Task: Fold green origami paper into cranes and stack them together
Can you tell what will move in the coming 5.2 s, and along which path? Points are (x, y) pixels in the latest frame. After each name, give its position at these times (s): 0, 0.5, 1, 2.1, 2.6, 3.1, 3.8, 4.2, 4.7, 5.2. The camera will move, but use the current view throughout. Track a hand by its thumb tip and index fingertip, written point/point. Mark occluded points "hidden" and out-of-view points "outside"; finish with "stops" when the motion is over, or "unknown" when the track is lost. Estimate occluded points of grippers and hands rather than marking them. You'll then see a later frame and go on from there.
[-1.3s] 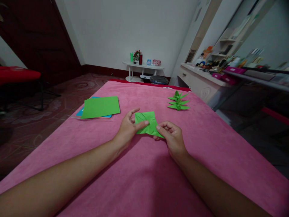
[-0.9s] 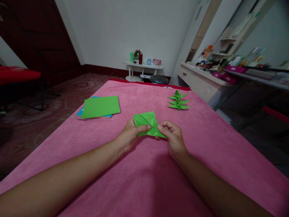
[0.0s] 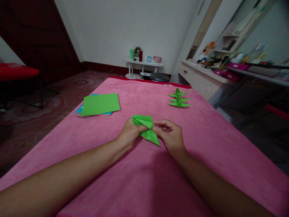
partly folded green origami paper: (146, 128) (146, 127) (150, 124) (150, 121) (149, 122) (148, 124) (148, 128) stops
left hand: (153, 127)/(149, 123) (153, 125)/(150, 121) (151, 127)/(153, 120) (152, 124)/(152, 114) (152, 125)/(152, 118) (151, 127)/(150, 120) (154, 126)/(153, 128) (152, 126)/(154, 127) stops
right hand: (152, 128)/(154, 124) (154, 128)/(153, 125) (158, 124)/(159, 120) (161, 122)/(158, 121) (158, 125)/(158, 126) (155, 128)/(157, 128) (158, 125)/(155, 129) (156, 126)/(155, 128) (157, 126)/(154, 128) (156, 128)/(154, 130)

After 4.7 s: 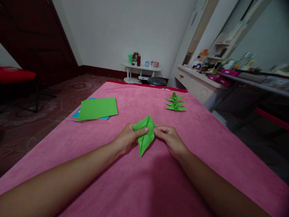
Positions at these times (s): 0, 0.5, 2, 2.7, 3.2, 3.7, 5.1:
partly folded green origami paper: (145, 134) (146, 134) (145, 136) (147, 137) (147, 137) (143, 141) (142, 144)
left hand: (150, 129)/(151, 129) (152, 132)/(152, 131) (154, 137)/(152, 134) (154, 137)/(153, 132) (154, 138)/(154, 133) (151, 144)/(152, 139) (147, 149)/(149, 145)
right hand: (154, 130)/(151, 132) (153, 132)/(151, 134) (153, 131)/(153, 133) (156, 128)/(157, 126) (154, 130)/(153, 130) (157, 139)/(156, 135) (152, 142)/(155, 137)

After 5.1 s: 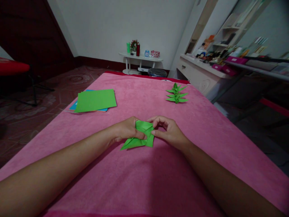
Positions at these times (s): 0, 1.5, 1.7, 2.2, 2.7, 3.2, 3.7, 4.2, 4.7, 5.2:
partly folded green origami paper: (142, 135) (150, 123) (150, 123) (148, 126) (154, 114) (153, 116) (153, 122) (154, 120) (147, 125) (150, 128)
left hand: (147, 140)/(148, 137) (151, 117)/(152, 117) (150, 116)/(149, 117) (148, 113)/(145, 119) (155, 122)/(153, 123) (150, 114)/(152, 120) (154, 120)/(153, 125) (147, 116)/(145, 113) (143, 109)/(141, 108) (150, 113)/(153, 116)
right hand: (152, 133)/(155, 129) (152, 122)/(153, 121) (153, 123)/(153, 120) (151, 125)/(150, 123) (157, 118)/(158, 117) (150, 124)/(152, 124) (153, 119)/(153, 118) (158, 117)/(160, 121) (152, 122)/(151, 124) (157, 117)/(154, 123)

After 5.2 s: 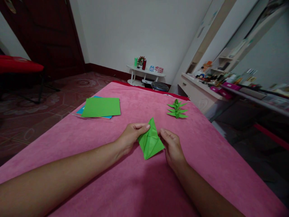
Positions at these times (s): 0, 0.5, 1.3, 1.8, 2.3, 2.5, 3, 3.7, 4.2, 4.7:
partly folded green origami paper: (151, 140) (151, 143) (152, 144) (150, 145) (150, 145) (150, 145) (150, 153) (151, 157) (149, 143) (150, 143)
left hand: (153, 126)/(154, 129) (154, 129)/(155, 129) (157, 131)/(157, 132) (155, 128)/(155, 134) (155, 128)/(155, 130) (157, 130)/(155, 131) (160, 136)/(159, 138) (163, 140)/(160, 142) (154, 129)/(148, 129) (155, 130)/(150, 129)
right hand: (159, 131)/(155, 136) (158, 132)/(157, 136) (157, 132)/(157, 136) (156, 133)/(155, 137) (154, 132)/(154, 136) (154, 132)/(154, 137) (156, 130)/(158, 136) (160, 126)/(162, 139) (153, 133)/(156, 129) (151, 134)/(152, 138)

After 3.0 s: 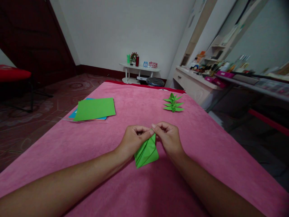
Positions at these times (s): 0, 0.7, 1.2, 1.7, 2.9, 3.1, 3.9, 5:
partly folded green origami paper: (147, 150) (149, 154) (146, 140) (146, 140) (145, 140) (146, 142) (153, 135) (156, 132)
left hand: (156, 131)/(155, 134) (159, 136)/(157, 138) (149, 125)/(144, 126) (150, 126)/(146, 126) (147, 124)/(143, 125) (149, 126)/(146, 126) (154, 137)/(149, 138) (154, 133)/(154, 140)
right hand: (151, 126)/(154, 132) (155, 122)/(158, 135) (149, 130)/(152, 126) (147, 131)/(149, 135) (148, 131)/(150, 137) (144, 133)/(146, 138) (150, 129)/(152, 131) (157, 126)/(157, 126)

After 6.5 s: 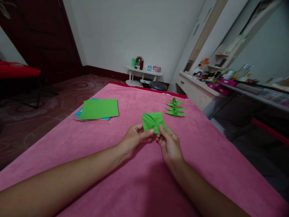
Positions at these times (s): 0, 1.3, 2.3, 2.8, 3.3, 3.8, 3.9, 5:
partly folded green origami paper: (154, 123) (149, 129) (147, 131) (149, 132) (150, 134) (149, 137) stops
left hand: (154, 130)/(155, 127) (146, 122)/(150, 128) (149, 126)/(152, 126) (152, 128)/(153, 129) (154, 130)/(154, 131) (154, 136)/(154, 133) stops
right hand: (160, 127)/(160, 128) (156, 128)/(153, 133) (154, 131)/(154, 135) (155, 130)/(156, 137) (155, 130)/(158, 139) (158, 130)/(156, 133) (157, 130)/(156, 132) (157, 130)/(162, 128)

